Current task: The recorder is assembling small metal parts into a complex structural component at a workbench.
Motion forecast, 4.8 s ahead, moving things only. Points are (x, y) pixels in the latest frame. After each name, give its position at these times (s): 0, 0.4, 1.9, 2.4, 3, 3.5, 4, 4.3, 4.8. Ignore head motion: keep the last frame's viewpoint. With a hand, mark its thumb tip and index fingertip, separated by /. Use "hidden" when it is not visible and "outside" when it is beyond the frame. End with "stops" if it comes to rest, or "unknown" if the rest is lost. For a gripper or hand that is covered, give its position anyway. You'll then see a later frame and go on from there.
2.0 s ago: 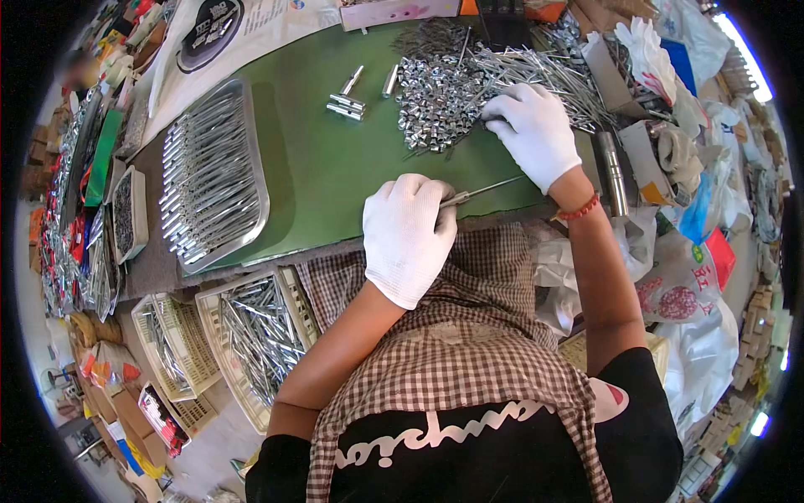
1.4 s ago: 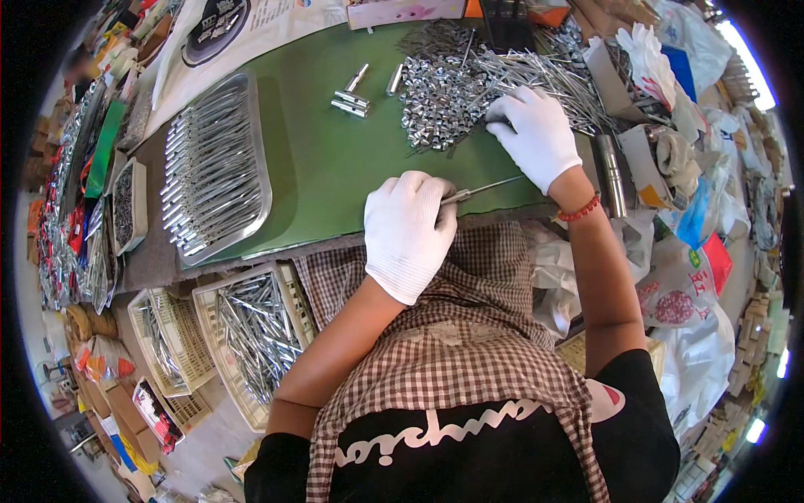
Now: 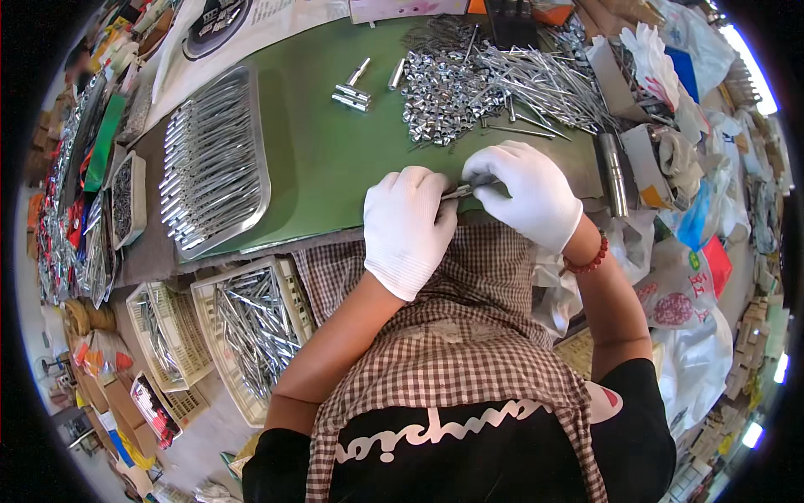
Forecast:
chrome handle with thin rod fitted: (451, 195) hidden (453, 193) (468, 192) (175, 157) hidden hidden hidden hidden
short chrome handle barrel: (349, 102) (349, 102) (349, 102) (349, 102) (349, 102) (352, 105) (420, 176) (452, 191) (454, 190)
thin steel rod: hidden hidden hidden hidden (529, 150) (521, 159) (512, 174) (482, 187) (483, 184)
left hand: (445, 202)/(441, 192) (444, 203)/(440, 190) (446, 201)/(451, 185) (461, 195)/(455, 190) (178, 162)/(176, 156) (324, 100)/(334, 93) (411, 180)/(404, 179) (448, 201)/(446, 191) (450, 199)/(450, 185)
right hand: (484, 187)/(475, 177) (468, 203)/(464, 195) (609, 128)/(613, 120) (596, 103)/(599, 96) (530, 156)/(535, 148) (523, 163)/(522, 149) (519, 176)/(520, 167) (497, 189)/(496, 180) (492, 187)/(492, 180)

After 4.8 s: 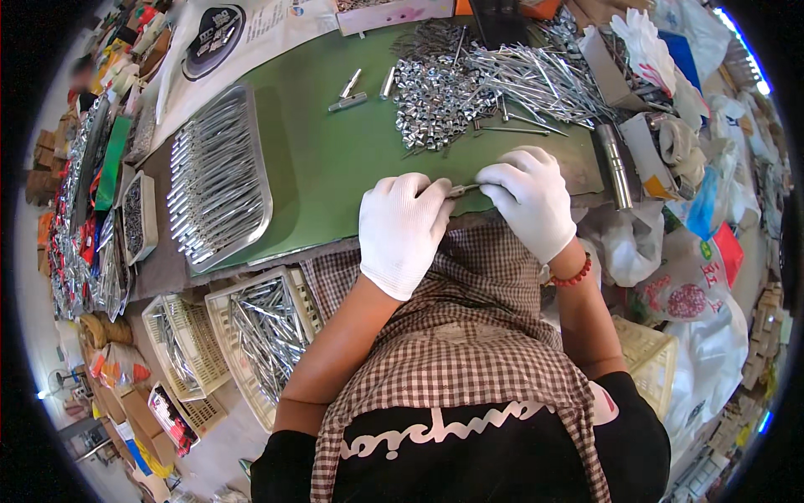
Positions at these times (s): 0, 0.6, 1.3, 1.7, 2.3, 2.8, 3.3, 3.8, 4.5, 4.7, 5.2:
short chrome handle barrel: (450, 192) (455, 193) (463, 192) (468, 191) (459, 195) (181, 173) hidden hidden hidden hidden hidden
short chrome handle barrel: (348, 102) (348, 102) (348, 102) (348, 102) (348, 102) (348, 102) (348, 102) (352, 97) (460, 186) (461, 184) (464, 190)
thin steel rod: (479, 185) (489, 181) (496, 181) (499, 181) (483, 189) hidden hidden hidden hidden hidden hidden
thin steel rod: hidden hidden hidden hidden hidden hidden hidden hidden hidden (521, 161) (498, 184)
left hand: (446, 202)/(445, 187) (447, 205)/(449, 188) (454, 204)/(443, 207) (459, 201)/(454, 191) (451, 201)/(447, 196) (182, 171)/(183, 165) (192, 161)/(199, 149) (350, 108)/(345, 98) (449, 189)/(446, 185) (456, 192)/(452, 186) (456, 201)/(458, 190)
right hand: (488, 187)/(487, 180) (488, 138)/(488, 132) (475, 197)/(461, 182) (580, 174)/(582, 139) (531, 171)/(531, 145) (511, 171)/(508, 150) (511, 177)/(506, 157) (544, 144)/(545, 134) (551, 105)/(554, 95) (526, 169)/(520, 153) (517, 187)/(510, 179)

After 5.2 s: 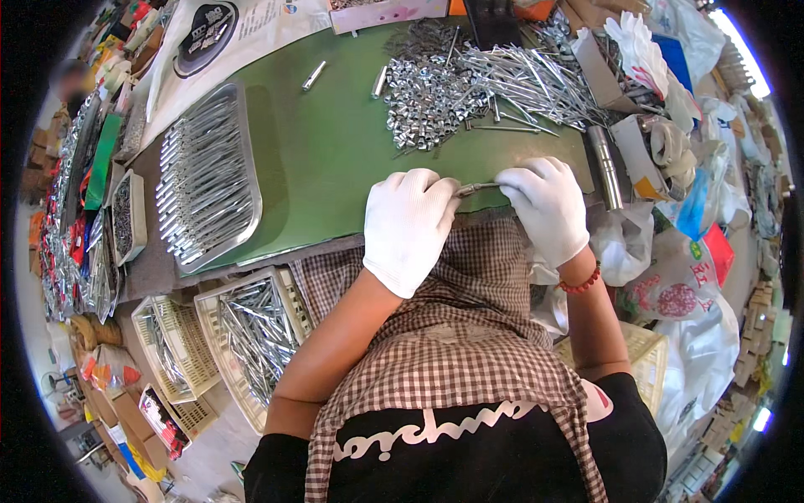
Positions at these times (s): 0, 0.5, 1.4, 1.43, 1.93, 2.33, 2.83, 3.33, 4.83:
thick steel cylinder tapping tool: (605, 167) (605, 167) (605, 167) (605, 167) (605, 167) (605, 167) (610, 160) (573, 174) (605, 173)
left hand: (450, 202)/(451, 191) (450, 202)/(452, 193) (452, 201)/(453, 193) (452, 202)/(453, 193) (453, 203)/(449, 194) (446, 204)/(441, 194) (451, 199)/(452, 190) (454, 199)/(453, 189) (236, 100)/(241, 93)
right hand: (511, 188)/(504, 180) (501, 187)/(495, 178) (494, 131)/(495, 129) (497, 136)/(497, 135) (478, 189)/(472, 183) (466, 193)/(467, 189) (604, 171)/(622, 142) (562, 193)/(587, 155) (535, 148)/(539, 137)

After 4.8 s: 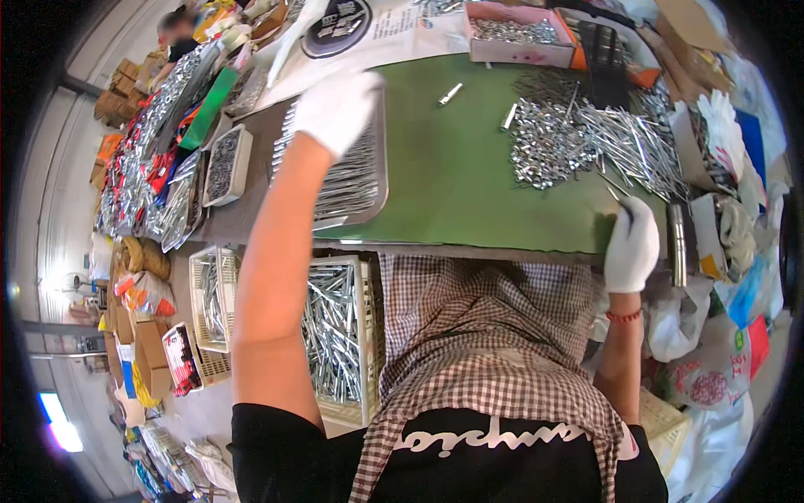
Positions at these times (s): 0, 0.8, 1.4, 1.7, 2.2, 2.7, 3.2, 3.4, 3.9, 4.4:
thick steel cylinder tapping tool: (677, 245) (677, 245) (677, 245) (677, 245) (677, 245) (677, 245) (677, 245) (677, 245) (677, 245) (591, 236)
short chrome handle barrel: (450, 94) (539, 217) (547, 225) stops
thin steel rod: (619, 201) (576, 222) (572, 224) (567, 225) (575, 224) (577, 224) (565, 224) (567, 224) (573, 223) (589, 220)
left hand: (373, 94)/(376, 89) (533, 218)/(539, 208) (536, 234)/(539, 224) (537, 236)/(539, 225) (539, 235)/(541, 225) (539, 235)/(542, 226) (539, 238)/(538, 226) (541, 237)/(535, 230) (540, 236)/(540, 225) (539, 234)/(539, 224)
right hand: (625, 210)/(631, 200) (591, 229)/(589, 220) (586, 228)/(586, 222) (580, 225)/(580, 219) (581, 176)/(583, 171) (584, 176)/(588, 171) (566, 225)/(563, 217) (556, 232)/(558, 226) (592, 229)/(596, 212) (584, 271)/(599, 220)

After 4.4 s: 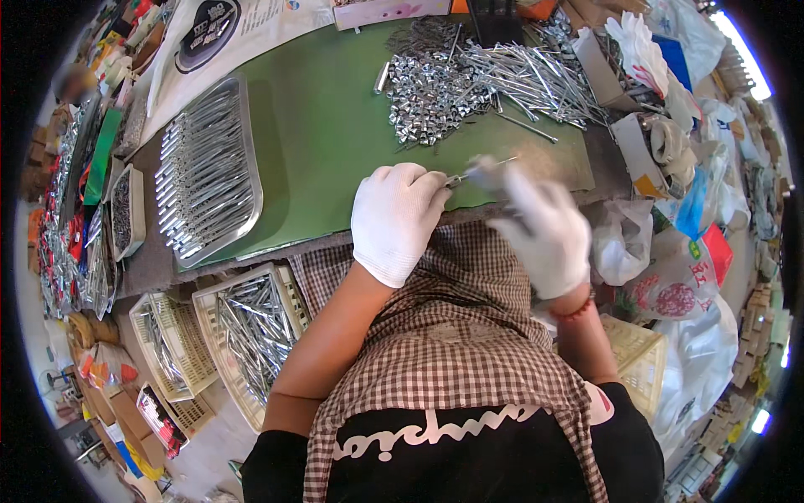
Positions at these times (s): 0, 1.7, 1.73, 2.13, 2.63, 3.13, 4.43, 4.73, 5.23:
thick steel cylinder tapping tool: (498, 184) (613, 165) (613, 165) (613, 165) (504, 186) (490, 188) (623, 182) stops
short chrome handle barrel: (447, 181) (434, 184) (433, 184) (432, 186) (446, 184) (443, 183) (167, 151) hidden hidden
thin steel rod: (492, 166) (468, 178) (468, 179) (483, 171) (474, 177) (493, 162) hidden hidden hidden
thin steel rod: (528, 127) (528, 127) (528, 127) (528, 127) (528, 127) (528, 127) hidden hidden (520, 167)
left hand: (439, 195)/(436, 184) (426, 190)/(422, 182) (426, 190)/(421, 181) (427, 194)/(422, 183) (441, 193)/(435, 188) (442, 193)/(433, 185) (169, 154)/(171, 146) (175, 129)/(188, 116) (379, 77)/(368, 65)
right hand: (501, 221)/(503, 164) (480, 180)/(482, 172) (481, 180)/(482, 172) (516, 171)/(528, 136) (511, 224)/(515, 170) (485, 229)/(496, 171) (568, 139)/(572, 135) (592, 147)/(598, 139) (524, 176)/(527, 166)

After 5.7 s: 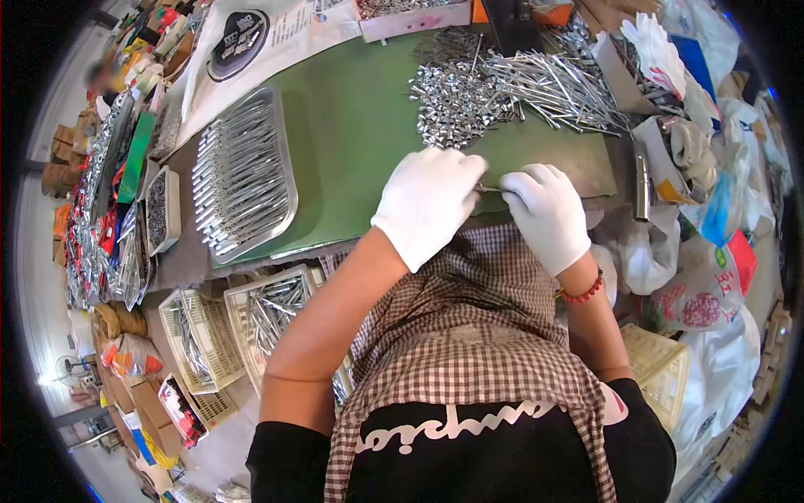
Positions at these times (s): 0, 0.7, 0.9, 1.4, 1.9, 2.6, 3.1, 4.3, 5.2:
thick steel cylinder tapping tool: (641, 186) (641, 186) (641, 186) (641, 186) (641, 186) (635, 168) (549, 181) (641, 170) (641, 170)
left hand: (466, 192)/(469, 176) (467, 200)/(463, 195) (466, 202)/(463, 196) (468, 205)/(465, 197) (461, 207)/(455, 195) (463, 205)/(460, 196) (467, 200)/(464, 189) (194, 143)/(196, 134) (463, 268)/(476, 258)
right hand: (514, 193)/(505, 185) (508, 191)/(505, 185) (505, 187)/(501, 182) (508, 140)/(505, 132) (486, 191)/(477, 183) (627, 181)/(646, 153) (542, 208)/(565, 158) (543, 172)/(541, 151) (585, 406)/(586, 409)

